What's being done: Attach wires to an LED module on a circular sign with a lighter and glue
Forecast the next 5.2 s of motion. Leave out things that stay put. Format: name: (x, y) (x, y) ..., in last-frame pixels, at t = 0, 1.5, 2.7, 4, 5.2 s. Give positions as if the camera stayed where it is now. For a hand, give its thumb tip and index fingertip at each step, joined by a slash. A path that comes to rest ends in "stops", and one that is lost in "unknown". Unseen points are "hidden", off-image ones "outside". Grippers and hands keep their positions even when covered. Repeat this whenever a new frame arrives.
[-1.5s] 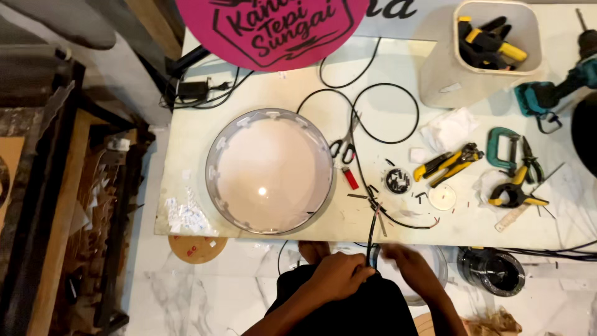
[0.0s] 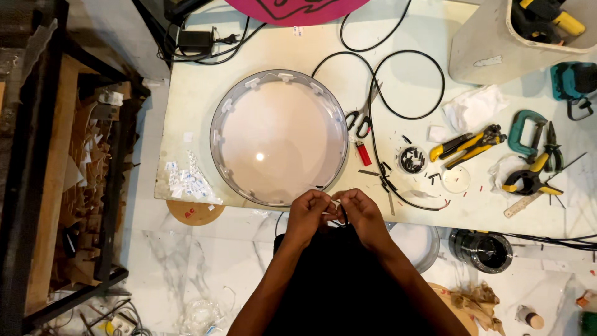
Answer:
black power cable with stripped wire ends: (343, 214) (317, 215) (323, 211) (328, 221) (327, 223)
left hand: (329, 197)/(331, 198) (309, 204)/(314, 211) (314, 205)/(318, 209) (323, 211)/(328, 206) (319, 214)/(323, 220)
right hand: (345, 197)/(342, 199) (320, 213)/(316, 206) (324, 211)/(320, 203) (330, 208)/(325, 210) (325, 216)/(324, 216)

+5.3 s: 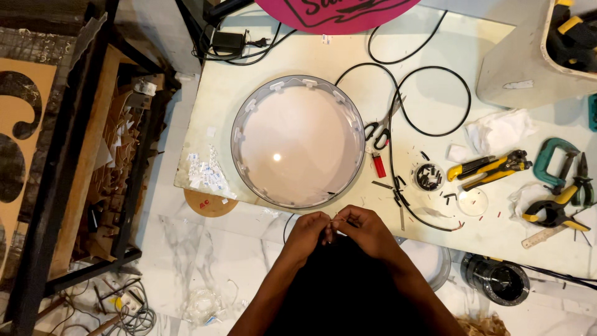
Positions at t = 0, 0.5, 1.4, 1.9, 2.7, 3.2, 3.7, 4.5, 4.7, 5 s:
black power cable with stripped wire ends: (335, 231) (335, 229) (328, 222) (330, 222) (323, 222) (332, 241) (329, 243) (333, 235) (330, 234) (326, 229)
left hand: (327, 218)/(331, 227) (329, 223)/(334, 219) (322, 209)/(323, 220) (324, 214)/(328, 211) (314, 209)/(315, 231) (325, 228)/(327, 226) (326, 229)/(323, 235) (326, 228)/(331, 225) (326, 226)/(328, 225) (321, 218)/(316, 229)
right hand: (331, 223)/(332, 225) (338, 219)/(336, 223) (332, 214)/(331, 211) (335, 212)/(331, 210) (334, 219)/(327, 215) (332, 232)/(329, 238) (329, 237)/(327, 238) (339, 228)/(334, 234) (333, 226)/(331, 233) (329, 227)/(326, 231)

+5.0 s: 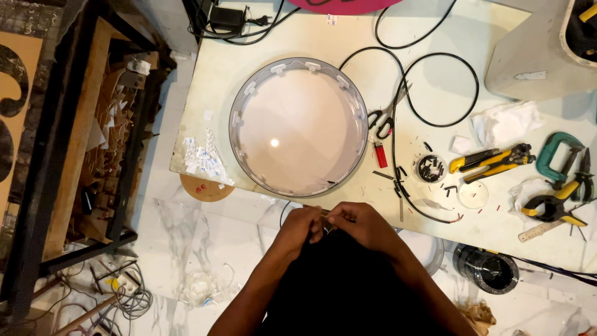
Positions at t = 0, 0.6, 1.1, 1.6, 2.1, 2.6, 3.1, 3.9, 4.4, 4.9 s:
black power cable with stripped wire ends: (326, 219) (333, 221) (331, 215) (333, 217) (341, 218) (334, 222) (328, 220) (335, 218) stops
left hand: (321, 208)/(317, 219) (327, 218)/(331, 216) (313, 203)/(316, 211) (326, 209)/(322, 218) (325, 194)/(333, 175) (325, 193)/(325, 180) (324, 193)/(326, 180) (315, 192)/(318, 175) (310, 179)/(319, 177) (327, 178)/(331, 179)
right hand: (330, 219)/(327, 222) (337, 219)/(331, 222) (337, 219)/(331, 211) (338, 216)/(336, 215) (334, 197)/(334, 194) (329, 193)/(329, 191) (325, 192)/(325, 189) (329, 192)/(331, 190) stops

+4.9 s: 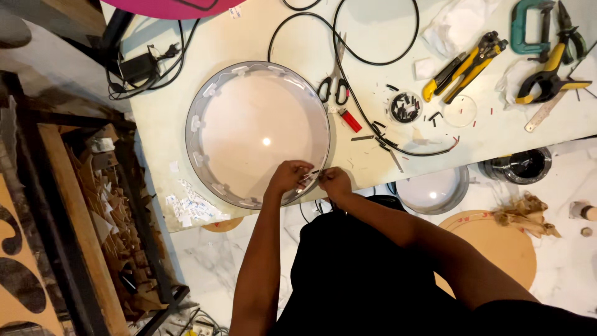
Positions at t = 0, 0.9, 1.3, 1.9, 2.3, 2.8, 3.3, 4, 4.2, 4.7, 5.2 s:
black power cable with stripped wire ends: (331, 200) (333, 194) (331, 192) (331, 195) (341, 194) (327, 189) (319, 193) (319, 198) (321, 200) (319, 200) (328, 202)
left hand: (308, 169)/(313, 167) (312, 173)/(316, 174) (312, 176)/(316, 174) (312, 177)/(315, 174) (307, 169)/(312, 162) (321, 187)/(320, 184) (309, 191)/(313, 196) (302, 197)/(310, 195) (309, 201)/(315, 199) (308, 202)/(312, 201) (297, 194)/(306, 192)
right hand: (320, 180)/(323, 176) (322, 181)/(325, 177) (321, 180)/(322, 177) (319, 182)/(321, 178) (328, 179)/(327, 178) (324, 183)/(323, 179) (321, 194)/(316, 191) (324, 199)/(320, 198) (325, 202)/(322, 200) (323, 203)/(316, 201) (327, 193)/(321, 192)

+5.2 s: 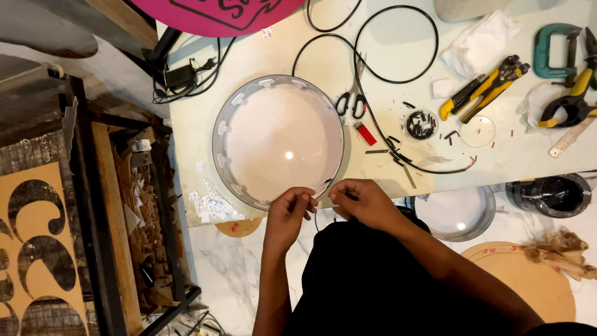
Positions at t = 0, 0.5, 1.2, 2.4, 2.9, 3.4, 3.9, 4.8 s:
black power cable with stripped wire ends: (334, 204) (337, 202) (345, 215) (347, 214) (343, 214) (344, 214) (344, 216) (347, 212)
left hand: (304, 195)/(313, 194) (333, 200)/(332, 201) (326, 195)/(325, 183) (327, 197)/(329, 181) (324, 185)/(331, 185) stops
right hand: (333, 196)/(328, 195) (338, 200)/(337, 200) (335, 191)/(335, 191) (330, 190)/(331, 188) (332, 195)/(332, 190) (334, 193)/(337, 186) stops

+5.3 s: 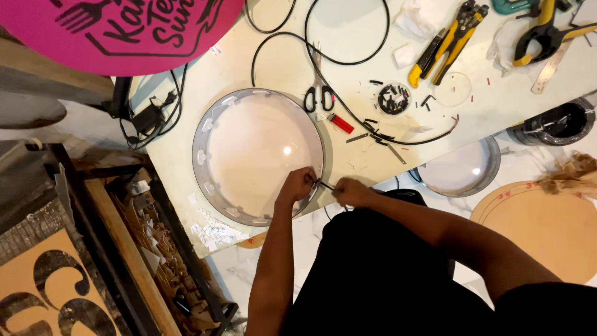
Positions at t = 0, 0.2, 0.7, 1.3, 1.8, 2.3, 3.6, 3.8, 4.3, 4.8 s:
black power cable with stripped wire ends: (329, 188) (331, 184) (328, 188) (328, 187) (338, 189) (349, 188) (335, 196) (336, 195) (328, 197) (323, 199)
left hand: (312, 182)/(316, 180) (313, 181)/(315, 180) (314, 183)/(313, 181) (310, 181)/(308, 181) (309, 178)/(308, 179) (304, 178)/(302, 179) (299, 181)/(296, 177) (300, 181)/(296, 176) (297, 183)/(295, 174) (291, 188)/(290, 183)
right hand: (334, 197)/(336, 196) (339, 187)/(340, 185) (334, 192)/(336, 190) (331, 192)/(338, 194) (359, 203)/(366, 207) (389, 193)/(388, 201) (301, 186)/(300, 186) (306, 189)/(306, 190) (296, 180)/(298, 183) (293, 185)/(293, 183)

